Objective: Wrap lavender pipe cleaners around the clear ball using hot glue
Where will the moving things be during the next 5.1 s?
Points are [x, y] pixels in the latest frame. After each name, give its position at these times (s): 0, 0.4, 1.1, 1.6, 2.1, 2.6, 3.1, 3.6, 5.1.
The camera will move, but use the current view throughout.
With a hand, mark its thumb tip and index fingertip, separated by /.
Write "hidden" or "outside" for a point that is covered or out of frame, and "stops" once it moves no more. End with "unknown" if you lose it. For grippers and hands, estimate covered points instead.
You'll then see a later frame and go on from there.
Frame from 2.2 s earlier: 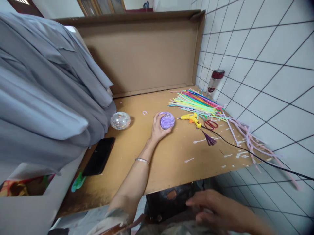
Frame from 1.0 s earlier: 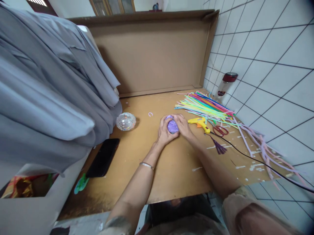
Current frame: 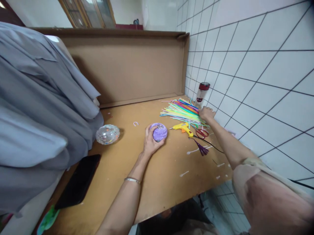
bunch of orange and red pipe cleaners: [190, 105] [190, 105] [190, 105] [189, 106] [190, 106] [190, 105] [186, 109] [186, 111] [183, 112]
right hand: [199, 110]/[201, 110] [200, 113]/[200, 110] [199, 116]/[197, 112] [198, 117]/[195, 113] [198, 112]/[199, 111] [200, 110]/[198, 108] [195, 114]/[194, 110] [195, 116]/[193, 113] [194, 113]/[190, 114]

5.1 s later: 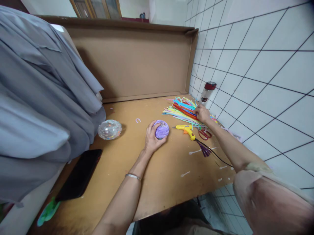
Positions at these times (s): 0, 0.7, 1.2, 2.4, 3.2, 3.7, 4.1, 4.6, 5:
lavender pipe cleaner: hidden hidden hidden [196, 57] [171, 109] [168, 112] [186, 98] [191, 141] [176, 156]
right hand: [197, 113]/[193, 114] [194, 114]/[192, 112] [190, 112]/[187, 111] [199, 81]/[194, 76] [170, 115]/[172, 121] [164, 135]/[170, 139] [166, 110]/[168, 116] [166, 123]/[165, 125] [168, 130]/[165, 131]

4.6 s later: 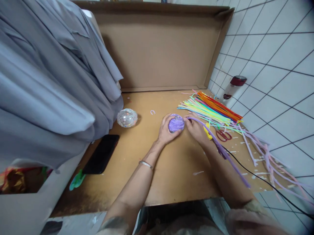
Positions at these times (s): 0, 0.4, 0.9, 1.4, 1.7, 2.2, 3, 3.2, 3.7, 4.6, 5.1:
ball wrapped in lavender pipe cleaners: [176, 123] [174, 122] [169, 121] [172, 123] [172, 121] [173, 122] stops
yellow hot glue gun: [207, 130] [207, 130] [207, 130] [200, 124] [197, 107] [189, 109] [186, 107] [186, 107] [187, 107] [194, 110] [200, 127]
lavender pipe cleaner: [216, 141] [195, 155] [179, 158] stops
left hand: [180, 130]/[175, 118] [177, 128]/[172, 117] [172, 124]/[165, 115] [176, 127]/[171, 117] [176, 128]/[169, 115] [175, 128]/[170, 116] [176, 129]/[169, 116] [176, 129]/[170, 116] stops
right hand: [184, 118]/[182, 120] [186, 126]/[181, 126] [191, 126]/[194, 123] [199, 127]/[205, 127] [195, 113]/[200, 110] [190, 114]/[193, 109] [189, 112]/[191, 108] [189, 112]/[190, 108] [191, 111]/[191, 108] [193, 116]/[198, 113] [198, 129]/[206, 124]

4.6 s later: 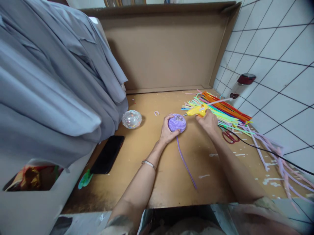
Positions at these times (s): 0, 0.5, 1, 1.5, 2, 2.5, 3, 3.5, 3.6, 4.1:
yellow hot glue gun: [198, 111] [204, 129] [201, 127] stops
left hand: [181, 130]/[173, 117] [181, 132]/[176, 118] [182, 132]/[177, 119] [183, 133]/[180, 120] [184, 133]/[180, 120] [183, 133]/[180, 119] stops
right hand: [197, 117]/[203, 114] [203, 130]/[211, 126] [182, 118]/[180, 120] [183, 119]/[183, 121] [183, 119]/[182, 121] [183, 120]/[183, 122] [183, 121]/[183, 123] [183, 121]/[185, 123] [183, 121]/[185, 123] [183, 121]/[182, 124]

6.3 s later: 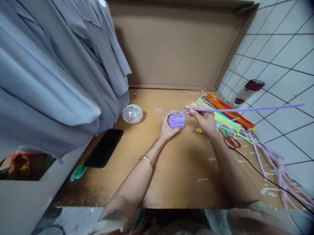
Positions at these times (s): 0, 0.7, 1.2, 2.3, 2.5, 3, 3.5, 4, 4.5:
lavender pipe cleaner: [235, 110] [191, 140] [200, 138] [196, 139] [197, 139] [200, 138] [198, 139] [197, 140] [197, 142]
left hand: [179, 127]/[173, 114] [178, 128]/[176, 117] [178, 128]/[175, 116] [179, 128]/[177, 116] [179, 128]/[177, 117] [180, 128]/[177, 117] [172, 118]/[174, 118] [172, 116]/[174, 118] [175, 116]/[173, 119]
right hand: [188, 109]/[187, 110] [183, 117]/[181, 119] [182, 118]/[180, 119] [180, 120]/[176, 121] [179, 120]/[176, 122] [179, 120]/[176, 122] [176, 122]/[174, 123] stops

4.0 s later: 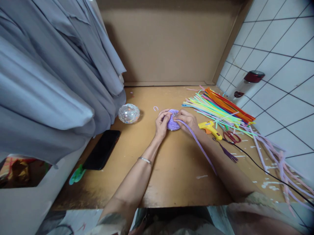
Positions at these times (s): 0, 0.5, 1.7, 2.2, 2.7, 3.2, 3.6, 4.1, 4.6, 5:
lavender pipe cleaner: [195, 137] [195, 139] [196, 103] [192, 100] [190, 102] [189, 99] [181, 106] [186, 105] [187, 109] [174, 104]
right hand: [173, 120]/[171, 122] [172, 120]/[170, 121] [175, 115]/[181, 117] [177, 119]/[179, 119] [176, 119]/[179, 111] [175, 119]/[177, 110] [176, 116]/[176, 116] [176, 116]/[173, 107] [176, 116]/[174, 119] [175, 118]/[169, 114]

